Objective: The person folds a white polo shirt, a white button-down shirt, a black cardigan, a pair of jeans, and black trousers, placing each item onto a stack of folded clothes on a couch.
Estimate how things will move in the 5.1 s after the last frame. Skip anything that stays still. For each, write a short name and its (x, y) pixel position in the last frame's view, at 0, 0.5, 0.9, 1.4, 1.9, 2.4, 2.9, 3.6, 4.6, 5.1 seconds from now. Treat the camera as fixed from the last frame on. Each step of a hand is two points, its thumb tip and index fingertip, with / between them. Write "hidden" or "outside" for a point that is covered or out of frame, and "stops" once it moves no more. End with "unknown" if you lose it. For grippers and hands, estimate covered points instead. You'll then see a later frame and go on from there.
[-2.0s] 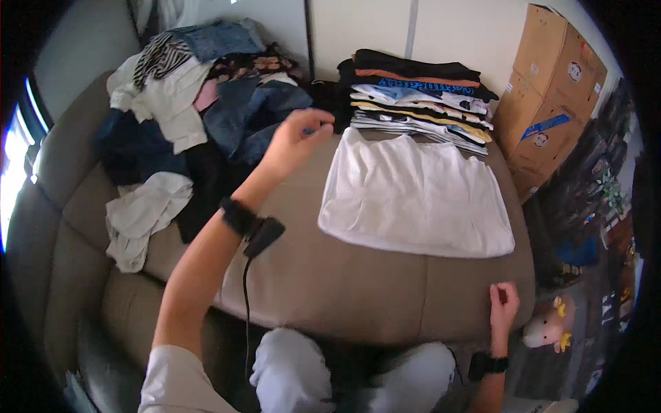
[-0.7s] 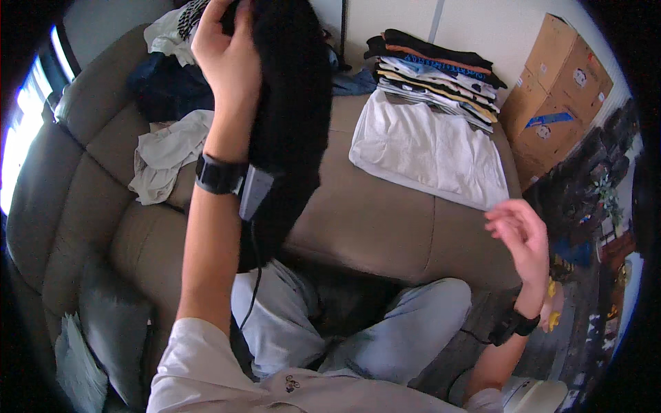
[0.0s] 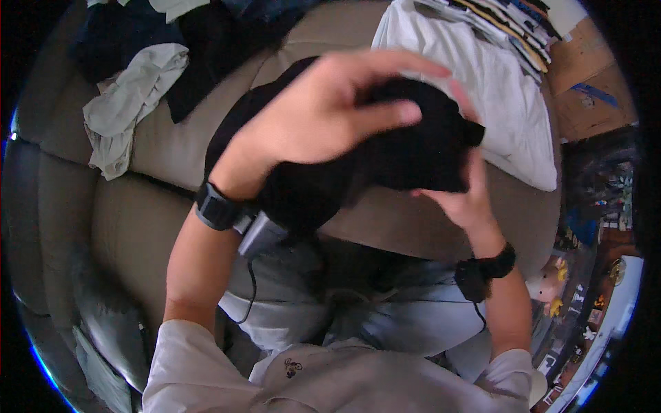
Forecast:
black cardigan with white trim: (377, 155) (395, 152) (393, 143) (375, 127) (399, 129) (395, 119) (398, 124) (427, 116) (396, 90) (383, 77)
left hand: (414, 116)/(439, 79) (349, 126)/(359, 74) (317, 77)/(308, 76) (271, 14)/(266, 9) (287, 41)/(281, 20) (312, 48)/(307, 49) (330, 18)/(311, 17) (428, 163)/(439, 144) (361, 111)/(364, 67) (293, 64)/(289, 39)
right hand: (411, 179)/(440, 106) (514, 168)/(525, 143) (545, 172)/(553, 148) (553, 172)/(558, 159) (550, 165)/(552, 157) (499, 183)/(501, 180) (482, 181)/(487, 168) (426, 201)/(432, 170) (489, 236)/(490, 231) (570, 197)/(576, 191)

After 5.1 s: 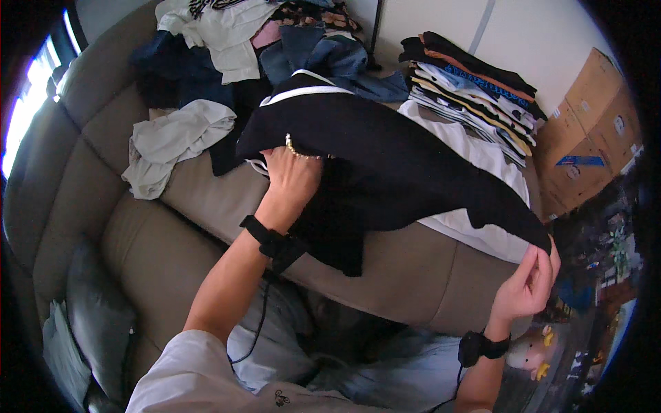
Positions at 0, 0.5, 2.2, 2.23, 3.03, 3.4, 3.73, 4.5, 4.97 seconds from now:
black cardigan with white trim: (377, 170) (417, 192) (396, 225) (395, 226) (389, 233) (388, 234) (396, 234) (445, 284) outside
left hand: (315, 150)/(316, 130) (347, 153)/(345, 114) (339, 218)/(342, 213) (337, 240)/(338, 233) (341, 182)/(344, 175) (349, 167)/(355, 158) (366, 178)/(373, 167) (363, 94)/(362, 86) unknown
right hand: (533, 253)/(538, 247) (550, 247)/(559, 241) (478, 258)/(483, 257) (473, 267)/(478, 265) (423, 263)/(421, 243) (405, 258)/(409, 229) (413, 233)/(422, 218) (553, 288)/(565, 280) unknown

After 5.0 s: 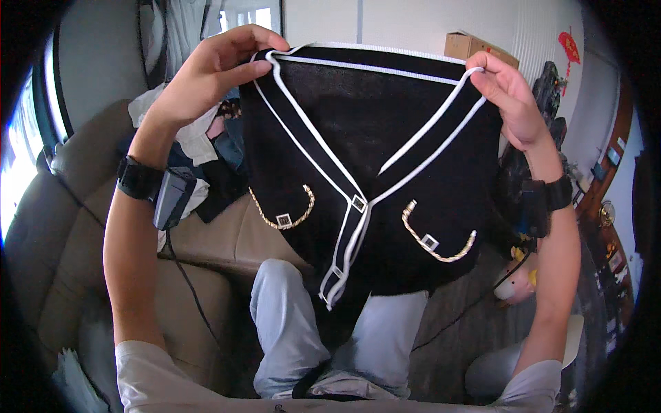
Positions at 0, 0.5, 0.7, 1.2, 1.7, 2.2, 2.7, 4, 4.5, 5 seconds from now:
black cardigan with white trim: (362, 181) (382, 189) (386, 185) (375, 176) (369, 222) (349, 281) (349, 250) (338, 268) (342, 256) (349, 277)
left hand: (261, 74)/(283, 46) (277, 89)/(288, 60) (261, 77)/(284, 64) outside/(213, 25) (212, 75)/(206, 77) (308, 223)/(303, 221) (312, 177)/(312, 174) (238, 227)/(233, 227) (287, 204)/(283, 199) (286, 225)/(286, 213)
right hand: (472, 77)/(462, 74) (500, 92)/(489, 86) (500, 76)/(496, 84) (549, 46)/(550, 51) (508, 89)/(499, 80) (395, 230)/(405, 227) (403, 182)/(410, 183) (458, 246)/(463, 237) (423, 211)/(426, 197) (419, 229)/(425, 219)

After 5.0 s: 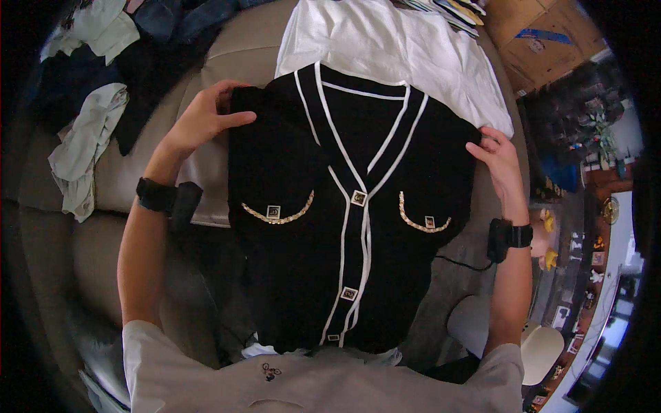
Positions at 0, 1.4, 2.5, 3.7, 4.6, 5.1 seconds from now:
black cardigan with white trim: (353, 206) (347, 226) (348, 238) (351, 160) (358, 161) (424, 180)
left hand: (248, 114)/(249, 90) (254, 242)/(255, 242) (246, 304)/(241, 285) (239, 165)/(242, 134) (245, 204)/(264, 179) (174, 76)/(199, 33)
right hand: (469, 145)/(476, 130) (432, 272)/(426, 259) (420, 321)/(426, 303) (475, 160)/(475, 140) (447, 205)/(442, 187) (583, 167)/(577, 143)

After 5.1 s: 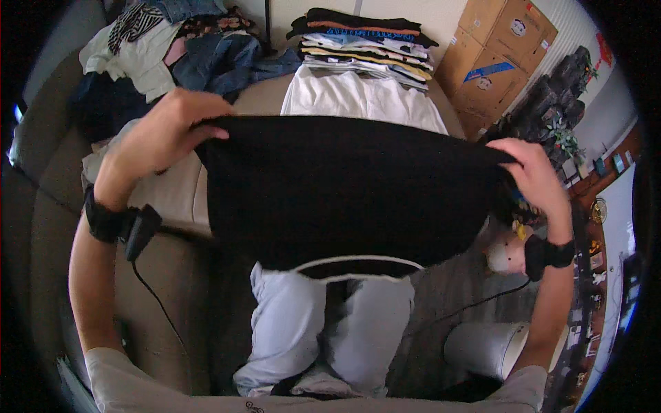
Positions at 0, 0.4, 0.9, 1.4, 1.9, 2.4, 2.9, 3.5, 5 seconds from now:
black cardigan with white trim: (356, 191) (373, 35) (365, 110) (364, 109) (367, 107) hidden hidden (359, 15) (357, 14)
folded white shirt with pink stripe: (362, 100) (362, 100) (362, 100) (362, 100) (373, 142) (404, 150) (390, 91) (362, 29) (357, 27)
left hand: (222, 133)/(236, 112) (269, 37)/(280, 25) (300, 140)/(311, 118) (301, 150)/(321, 124) (304, 136)/(317, 118) (268, 96)/(287, 71) (291, 25)/outside (308, 19)/(321, 10) (321, 30)/(312, 21)
right hand: (506, 163)/(494, 147) (495, 69)/(478, 50) (449, 160)/(433, 133) (439, 158)/(429, 135) (433, 145)/(428, 134) (514, 133)/(508, 117) (521, 58)/(512, 39) (420, 28)/(409, 20) (417, 37)/(407, 26)

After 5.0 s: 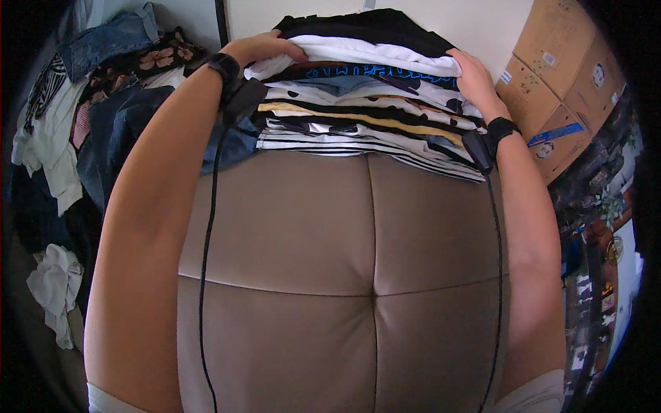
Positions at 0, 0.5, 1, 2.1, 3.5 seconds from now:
black cardigan with white trim: (367, 28) (370, 32) (370, 32) (366, 44) hidden
folded white shirt with pink stripe: (367, 54) (369, 59) (369, 61) (378, 78) (458, 84)
left hand: (302, 60)/(291, 42) (305, 25)/(291, 14) (293, 31)/(293, 32) (301, 73)/(315, 48) (257, 45)/(252, 46)
right hand: (465, 74)/(449, 53) (460, 71)/(444, 53) (461, 78)/(445, 56) (451, 90)/(442, 61) (445, 174)/(448, 171)

